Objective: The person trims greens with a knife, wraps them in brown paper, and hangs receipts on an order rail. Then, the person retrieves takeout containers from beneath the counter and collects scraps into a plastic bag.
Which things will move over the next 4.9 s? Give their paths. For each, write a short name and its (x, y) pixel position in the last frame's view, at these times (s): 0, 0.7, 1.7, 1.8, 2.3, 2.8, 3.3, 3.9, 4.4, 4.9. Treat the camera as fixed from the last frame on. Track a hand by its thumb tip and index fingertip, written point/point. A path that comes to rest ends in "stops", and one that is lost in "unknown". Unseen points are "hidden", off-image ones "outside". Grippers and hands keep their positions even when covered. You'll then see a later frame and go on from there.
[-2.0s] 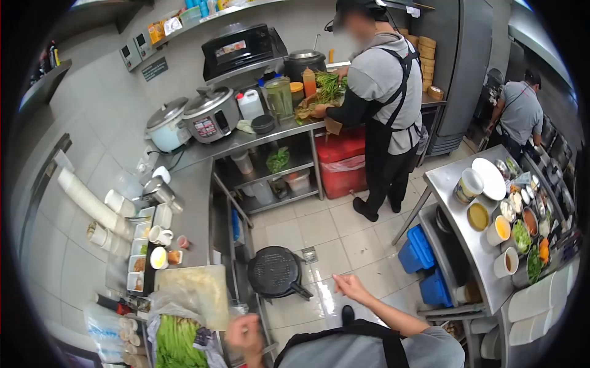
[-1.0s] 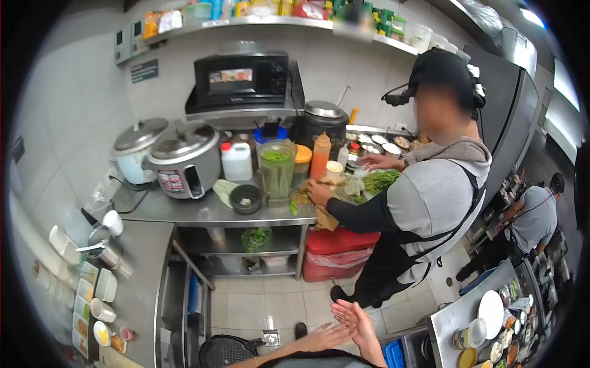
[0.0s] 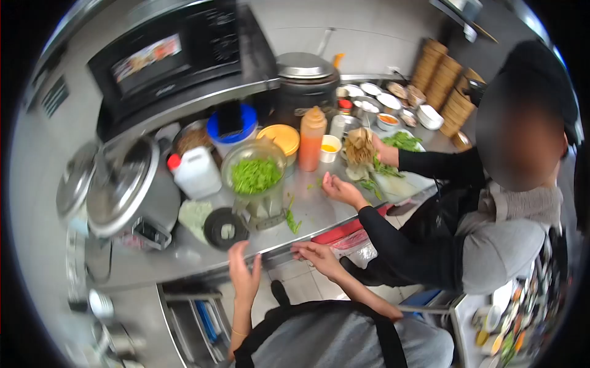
orange-handled kitchen knife: (337, 62) (337, 62) (339, 63) (337, 64) (343, 39) (363, 7) outside outside hidden hidden
left hand: (259, 256)/(248, 243) (247, 215)/(236, 212) (358, 215)/(361, 198) (357, 208)/(359, 191) (351, 203)/(354, 187) (360, 219)/(364, 202) (353, 365)/(341, 355) outside unknown
right hand: (301, 250)/(294, 243) (289, 204)/(287, 192) (336, 61)/(343, 61) (333, 59)/(339, 59) (339, 24)/(345, 25) outside outside outside unknown

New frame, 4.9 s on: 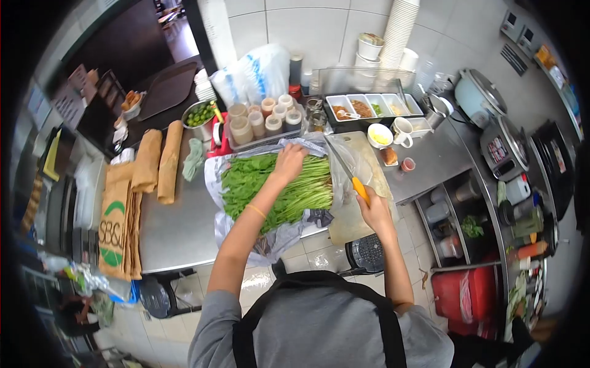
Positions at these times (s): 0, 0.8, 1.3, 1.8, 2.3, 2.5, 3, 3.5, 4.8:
orange-handled kitchen knife: (354, 178) (340, 177) (339, 180) (342, 186) (342, 187) (343, 184) (346, 173) (333, 162) (346, 175)
left hand: (298, 157)/(305, 152) (319, 172)/(306, 153) (319, 158)/(308, 152) (315, 160)/(304, 140) (313, 162)/(303, 155) (318, 174)/(306, 156) (321, 186)/(307, 160) (322, 187)/(308, 158) (312, 185)/(300, 150)
right hand: (359, 197)/(365, 187) (345, 195)/(352, 184) (347, 197)/(351, 185) (348, 201)/(355, 189) (348, 206)/(354, 195) (349, 204)/(355, 193) (356, 192)/(359, 176) (343, 172)/(344, 158) (358, 194)/(356, 173)

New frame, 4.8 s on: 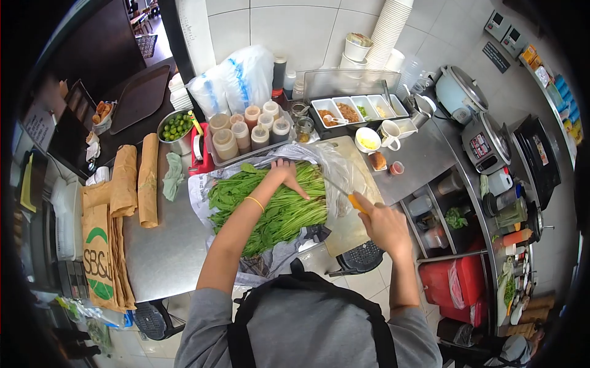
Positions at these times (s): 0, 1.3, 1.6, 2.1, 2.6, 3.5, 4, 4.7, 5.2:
orange-handled kitchen knife: (350, 196) (319, 186) (320, 190) (318, 186) (330, 194) (331, 204) (328, 206) (332, 214) (329, 216)
left hand: (306, 200)/(289, 161) (305, 198)/(293, 167) (303, 197)/(292, 167) (305, 198)/(293, 163) (324, 228)/(314, 199) (321, 236)/(325, 222) (315, 227)/(316, 212) (311, 230)/(317, 219) (307, 232)/(316, 219)
right hand: (364, 215)/(360, 193) (324, 203)/(322, 185) (323, 205)/(323, 189) (326, 198)/(323, 182) (334, 206)/(332, 191) (336, 218)/(335, 202) (332, 226)/(333, 207) (337, 231)/(338, 211) (330, 232)/(333, 214)

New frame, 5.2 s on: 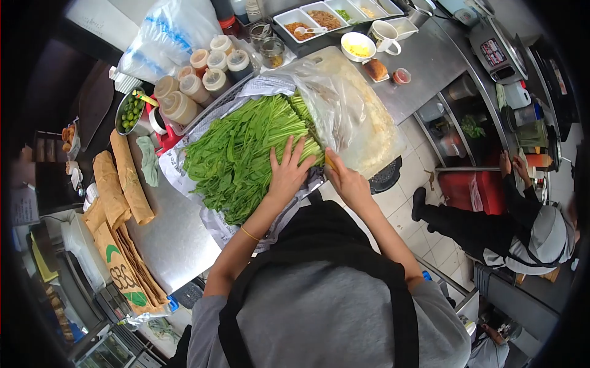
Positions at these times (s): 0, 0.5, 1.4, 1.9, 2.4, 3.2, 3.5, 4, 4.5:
orange-handled kitchen knife: (325, 154) (327, 159) (326, 133) (330, 138) (338, 139) hidden hidden (318, 111) (321, 122)
clear plastic bag: (332, 109) (332, 109) (332, 109) (332, 109) (339, 93) (338, 94) (334, 96) (330, 100) (330, 100)
left hand: (305, 175)/(312, 159) (304, 173)/(311, 157) (308, 175)/(317, 164) (318, 195)/(312, 170) (313, 199)/(313, 172) (299, 187)/(311, 178) (301, 130)/(304, 115) (291, 115)/(268, 95) (286, 116)/(264, 94)
right hand: (331, 173)/(331, 150) (333, 179)/(333, 158) (335, 143)/(332, 125) (349, 163)/(339, 141) (354, 134)/(349, 112) (335, 114)/(332, 113) (327, 121)/(324, 120) (325, 128)/(320, 118) (328, 145)/(321, 121)

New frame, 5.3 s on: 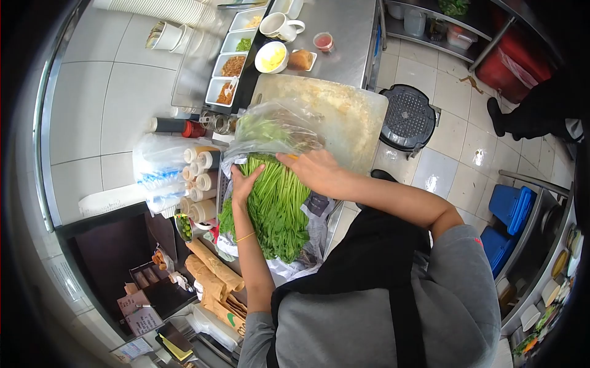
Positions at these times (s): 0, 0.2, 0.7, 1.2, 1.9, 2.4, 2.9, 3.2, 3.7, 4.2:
orange-handled kitchen knife: (281, 156) (278, 155) (297, 169) (305, 178) (320, 196) (334, 201) (330, 196) (327, 195) (326, 196) (326, 206)
crumpled newspaper sheet: (317, 217) (317, 217) (317, 217) (317, 217) (303, 224) (306, 225) (273, 255) (245, 297) outside (200, 271)
left hand: (262, 166)/(236, 163) (262, 166)/(236, 162) (247, 170)/(233, 167) (314, 214)/(298, 195) (291, 206)/(286, 200) (294, 210)/(290, 204) (250, 258)/(243, 252) (218, 321)/(211, 313) outside (182, 292)/(177, 280)
right hand: (301, 168)/(283, 154) (296, 163)/(282, 154) (324, 178)/(307, 165) (327, 181)/(312, 165) (344, 201)/(332, 178) (361, 210)/(343, 195) (354, 206)/(337, 192) (355, 206)/(338, 191) (355, 204)/(337, 190) (350, 206)/(337, 189)

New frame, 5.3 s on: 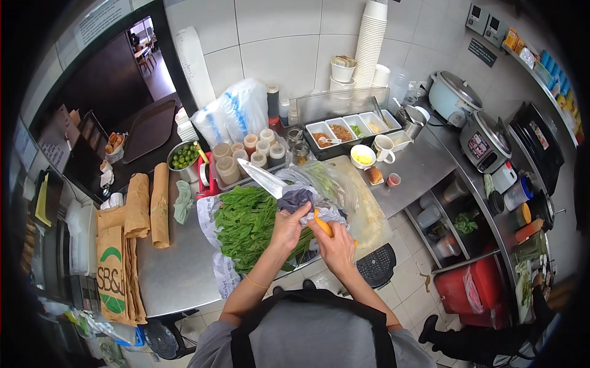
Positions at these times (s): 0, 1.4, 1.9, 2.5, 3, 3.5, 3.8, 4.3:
orange-handled kitchen knife: (308, 212) (416, 180) stops
crumpled newspaper sheet: (308, 201) (341, 162) (352, 156) (336, 201) (312, 201) (248, 234) stops
left hand: (308, 204)/(306, 198) (309, 157)/(307, 147) (326, 161)/(325, 152) (328, 200)/(325, 192) (288, 232)/(283, 229) (177, 299)/(165, 290) (136, 285)/(114, 280) (111, 283)/(110, 281)
right hand: (319, 237)/(311, 221) (414, 193)/(421, 181) (391, 159)/(376, 155) (330, 191)/(323, 182) (319, 193)/(316, 177) (291, 196)/(294, 176) (185, 233)/(176, 217) (123, 269)/(121, 263)

